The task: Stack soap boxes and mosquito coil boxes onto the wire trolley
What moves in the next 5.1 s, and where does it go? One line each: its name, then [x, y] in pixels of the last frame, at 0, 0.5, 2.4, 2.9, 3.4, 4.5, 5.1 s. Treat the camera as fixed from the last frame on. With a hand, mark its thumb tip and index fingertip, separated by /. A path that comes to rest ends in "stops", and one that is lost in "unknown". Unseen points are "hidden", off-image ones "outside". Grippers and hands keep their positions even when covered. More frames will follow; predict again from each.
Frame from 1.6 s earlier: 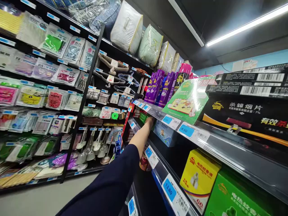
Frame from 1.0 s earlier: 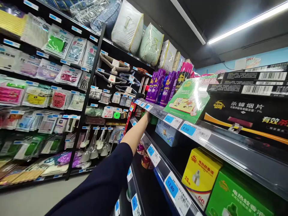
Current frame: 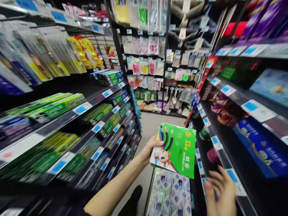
green mosquito coil box: [175, 149] outside [167, 172] [169, 172] [164, 169] [164, 169] [166, 168]
green mosquito coil box: [184, 135] outside [105, 207] [107, 210] [109, 208] [114, 205] [135, 198]
left hand: [163, 145]/[167, 136] [133, 205]/[136, 205] [105, 190]/[103, 200] [106, 193]/[103, 202] [108, 192]/[105, 202] [113, 189]/[110, 199] [133, 184]/[131, 188]

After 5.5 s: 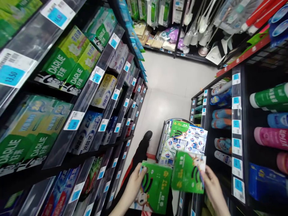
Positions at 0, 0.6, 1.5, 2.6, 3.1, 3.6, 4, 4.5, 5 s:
green mosquito coil box: [189, 172] [198, 137] [197, 136] [197, 136] [196, 138] [197, 136] stops
green mosquito coil box: [152, 188] [134, 181] [137, 181] [135, 178] [137, 177] [138, 176] [138, 177] [140, 176] [181, 161]
left hand: [148, 166]/[148, 166] [126, 168]/[126, 169] [129, 167]/[130, 167] [127, 163]/[128, 164] [130, 164]/[129, 165] [131, 163]/[129, 164] [132, 162]/[131, 163] [134, 159]/[133, 159] [173, 163]/[171, 159]
right hand: [200, 170]/[198, 164] [205, 136]/[205, 135] [197, 140]/[198, 145] [185, 124]/[183, 123] [194, 128]/[194, 125] [192, 126]/[192, 123] [185, 125]/[183, 123] [191, 122]/[191, 120] [185, 165]/[186, 160]

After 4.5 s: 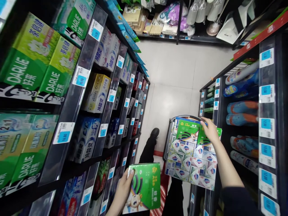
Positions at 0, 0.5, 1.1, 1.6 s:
green mosquito coil box: [143, 188] [189, 168] [184, 153] [183, 148]
left hand: [135, 169]/[135, 167] [179, 173]/[178, 166] [177, 160]/[175, 157] [174, 156]/[174, 153]
right hand: [201, 122]/[200, 119] [195, 173]/[195, 164] [193, 155]/[193, 154] [194, 153]/[193, 151]

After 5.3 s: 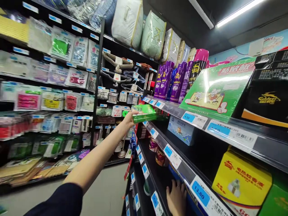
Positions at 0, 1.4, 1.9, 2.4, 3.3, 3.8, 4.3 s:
green mosquito coil box: [144, 110] hidden outside outside outside outside outside
right hand: [171, 187]/[173, 181] outside outside outside outside outside outside

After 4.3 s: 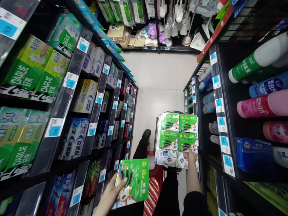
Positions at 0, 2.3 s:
green mosquito coil box: [132, 182] [158, 148]
left hand: [128, 176]/[127, 171] [154, 146]/[155, 143]
right hand: [190, 144]/[191, 150] [172, 152]/[168, 152]

